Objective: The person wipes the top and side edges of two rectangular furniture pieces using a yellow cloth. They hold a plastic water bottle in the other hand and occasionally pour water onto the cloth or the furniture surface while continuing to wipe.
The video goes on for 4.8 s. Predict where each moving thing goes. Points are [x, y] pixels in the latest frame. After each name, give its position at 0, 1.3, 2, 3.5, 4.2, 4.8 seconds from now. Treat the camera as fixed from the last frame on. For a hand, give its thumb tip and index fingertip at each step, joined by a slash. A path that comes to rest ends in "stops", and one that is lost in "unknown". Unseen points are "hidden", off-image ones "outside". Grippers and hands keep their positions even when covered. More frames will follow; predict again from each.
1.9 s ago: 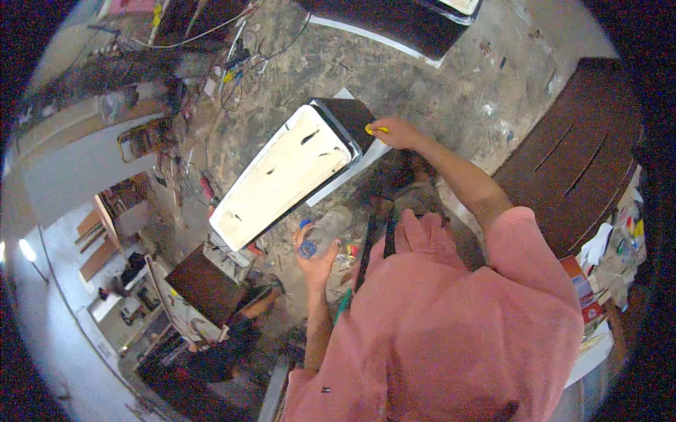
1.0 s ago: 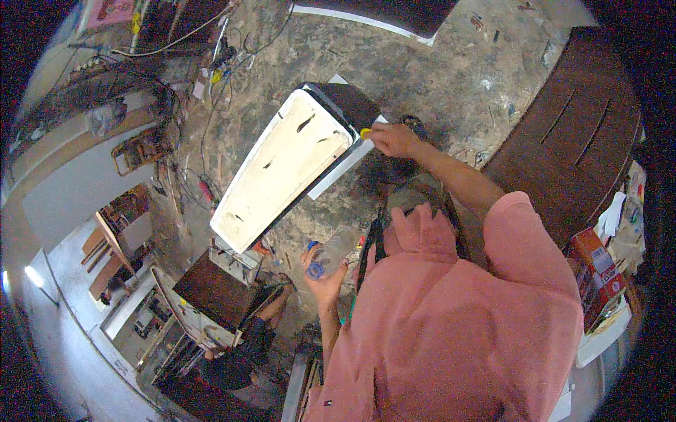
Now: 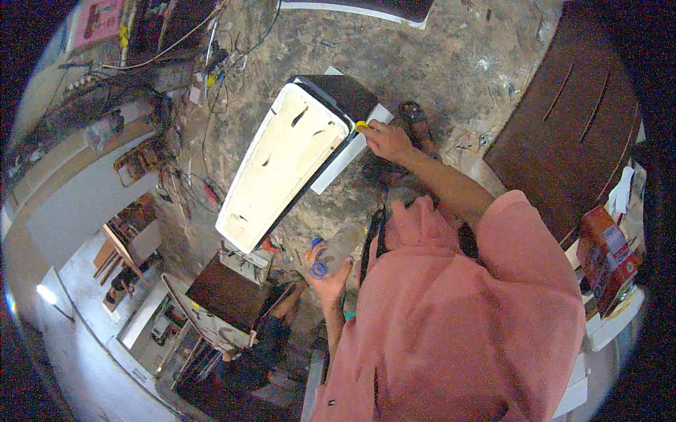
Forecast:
yellow cloth: [361, 126] [353, 127] [349, 119] [358, 131] [339, 164] [345, 111]
clear plastic water bottle with blue cap: [336, 252] [332, 251] [329, 254] [324, 255] [317, 258] [337, 256]
left hand: [349, 259]/[326, 245] [348, 257]/[324, 241] [346, 257]/[321, 239] [340, 260]/[317, 240] [335, 260]/[311, 242] [352, 262]/[332, 243]
right hand: [368, 139]/[361, 128] [356, 131]/[348, 122] [351, 128]/[345, 118] [357, 138]/[353, 126] [340, 163]/[336, 153] [354, 125]/[341, 117]

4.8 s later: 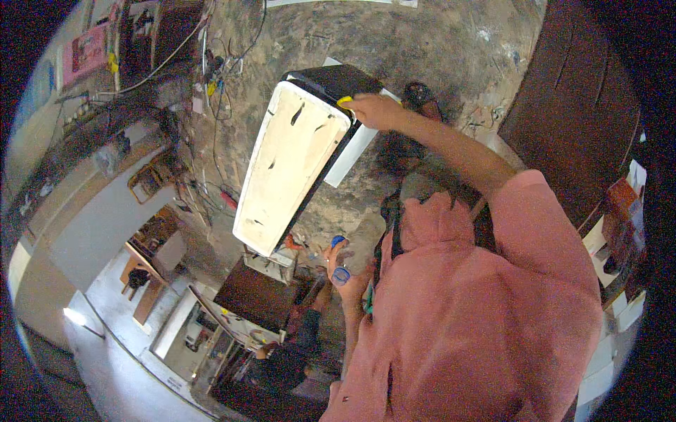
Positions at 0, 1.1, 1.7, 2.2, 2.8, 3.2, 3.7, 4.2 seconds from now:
yellow cloth: [345, 101] [363, 108] [357, 86] [299, 78] [322, 77] [321, 77] [318, 75] [315, 69]
clear plastic water bottle with blue cap: [354, 254] [340, 251] [338, 240] [392, 215] [417, 198] [384, 160] [372, 150] [370, 145]
left hand: [370, 258]/[347, 241] [351, 259]/[330, 247] [354, 239]/[326, 233] [407, 219]/[378, 223] [434, 193]/[403, 208] [397, 151]/[370, 181] [382, 136]/[362, 172] [380, 131]/[359, 164]
right hand: [357, 115]/[343, 108] [364, 128]/[362, 109] [365, 92]/[366, 84] [318, 83]/[299, 82] [336, 87]/[323, 86] [323, 77]/[326, 78] [318, 81]/[310, 73] [310, 73]/[312, 71]

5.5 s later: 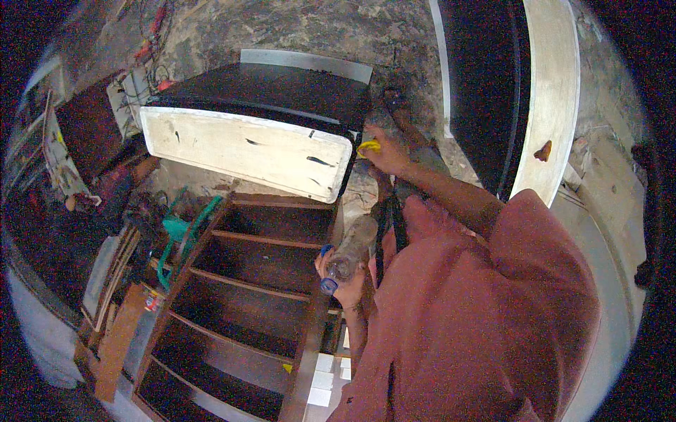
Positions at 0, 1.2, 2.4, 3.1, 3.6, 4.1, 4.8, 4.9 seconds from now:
yellow cloth: [369, 147] [363, 120] [349, 117] [458, 137] [417, 140] [416, 184] [331, 170] [308, 166]
clear plastic water bottle with blue cap: [349, 254] [350, 255] [351, 258] [336, 259] [327, 271] [306, 289] [231, 270] [217, 267]
left hand: [361, 263]/[331, 253] [361, 263]/[335, 252] [363, 262]/[334, 254] [354, 255]/[329, 250] [336, 267]/[318, 268] [312, 286]/[299, 289] [233, 265]/[226, 268] [220, 262]/[212, 266]
right hand: [363, 151]/[368, 129] [365, 135]/[364, 125] [345, 125]/[344, 117] [437, 127]/[439, 120] [414, 141]/[416, 129] [401, 180]/[403, 172] [315, 171]/[318, 162] [290, 164]/[295, 157]

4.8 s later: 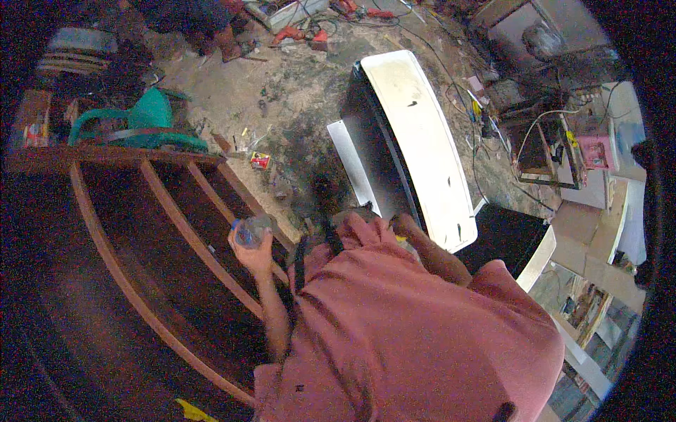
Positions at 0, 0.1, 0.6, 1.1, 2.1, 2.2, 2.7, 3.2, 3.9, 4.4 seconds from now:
yellow cloth: [400, 238] [399, 222] [363, 143] [369, 134] [360, 126] [352, 111] [330, 89] [345, 68] [352, 70] [350, 84]
clear plastic water bottle with blue cap: [254, 230] [246, 209] [251, 108] [235, 36] outside outside outside [441, 6] [456, 36] [496, 65]
left hand: [269, 229]/[245, 222] [261, 210]/[237, 201] [263, 114]/[250, 95] [239, 47]/[239, 29] outside outside outside/[434, 3] [428, 7]/[447, 15] [444, 30]/[459, 45] [489, 58]/[505, 77]
right hand: [387, 228]/[392, 225] [388, 208]/[391, 207] [370, 134]/[368, 136] [382, 134]/[381, 138] [364, 124]/[364, 128] [355, 111]/[356, 115] [333, 94]/[330, 100] [342, 76]/[341, 80] [357, 69]/[358, 74] [353, 78]/[355, 84]

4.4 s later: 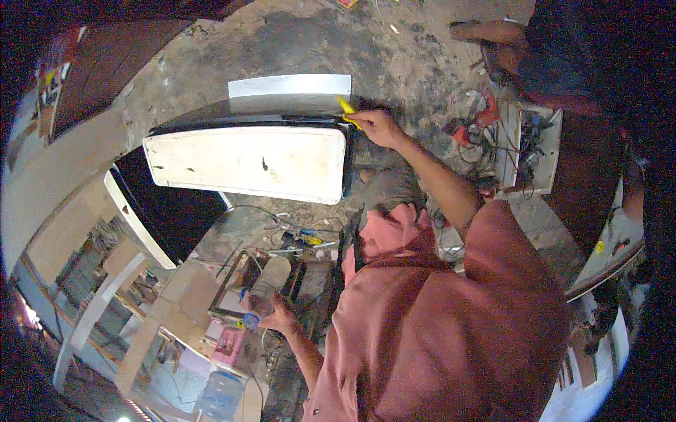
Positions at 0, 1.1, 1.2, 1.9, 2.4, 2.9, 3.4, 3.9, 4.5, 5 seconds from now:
yellow cloth: [349, 112] [354, 115] [356, 130] [357, 132] [360, 128] [358, 168] [357, 172] [352, 185] [344, 183] [353, 185]
clear plastic water bottle with blue cap: [265, 290] [233, 265] [234, 265] [238, 261] [237, 258] [226, 255] [234, 251] [208, 243] [210, 230] [186, 224]
left hand: [272, 289]/[251, 290] [243, 268]/[215, 262] [244, 268]/[217, 262] [248, 265]/[216, 255] [248, 261]/[219, 250] [238, 257]/[213, 243] [247, 254]/[221, 236] [227, 244]/[203, 226] [219, 240]/[196, 215] [193, 230]/[174, 210]
right hand: [354, 120]/[346, 118] [348, 123]/[352, 120] [349, 126]/[354, 125] [347, 132]/[354, 130] [348, 129]/[356, 129] [346, 170]/[353, 165] [346, 175]/[353, 172] [347, 177]/[353, 172] [341, 179]/[347, 179] [344, 184]/[352, 180]

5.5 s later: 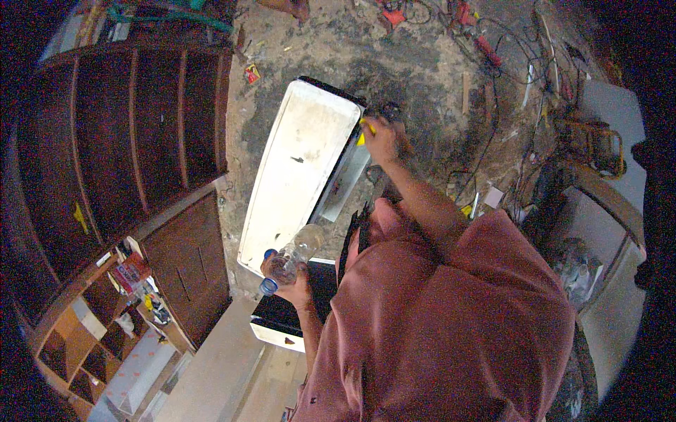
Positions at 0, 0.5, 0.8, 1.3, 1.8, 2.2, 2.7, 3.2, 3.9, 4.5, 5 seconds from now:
yellow cloth: [365, 132] [363, 135] [334, 181] [356, 153] [388, 112] [356, 139] [363, 136] [369, 108] [361, 161] [395, 143] [362, 99]
clear plastic water bottle with blue cap: [290, 261] [293, 271] [296, 275] [302, 276] [300, 268] [303, 233] [305, 212] [306, 210] [300, 216] [303, 223] [319, 221]
left hand: [302, 262]/[275, 256] [303, 267]/[277, 264] [308, 271]/[283, 266] [315, 273]/[289, 268] [311, 266]/[285, 264] [314, 234]/[285, 231] [317, 213]/[283, 209] [317, 206]/[285, 207] [315, 218]/[279, 212] [316, 219]/[286, 220] [334, 210]/[299, 216]
right hand: [363, 126]/[364, 119] [362, 130]/[363, 124] [340, 186]/[338, 183] [341, 169]/[343, 165] [380, 104]/[381, 101] [354, 137]/[354, 132] [352, 115]/[348, 114] [358, 124]/[354, 120] [365, 143]/[360, 138] [395, 130]/[389, 128] [347, 119]/[339, 105]

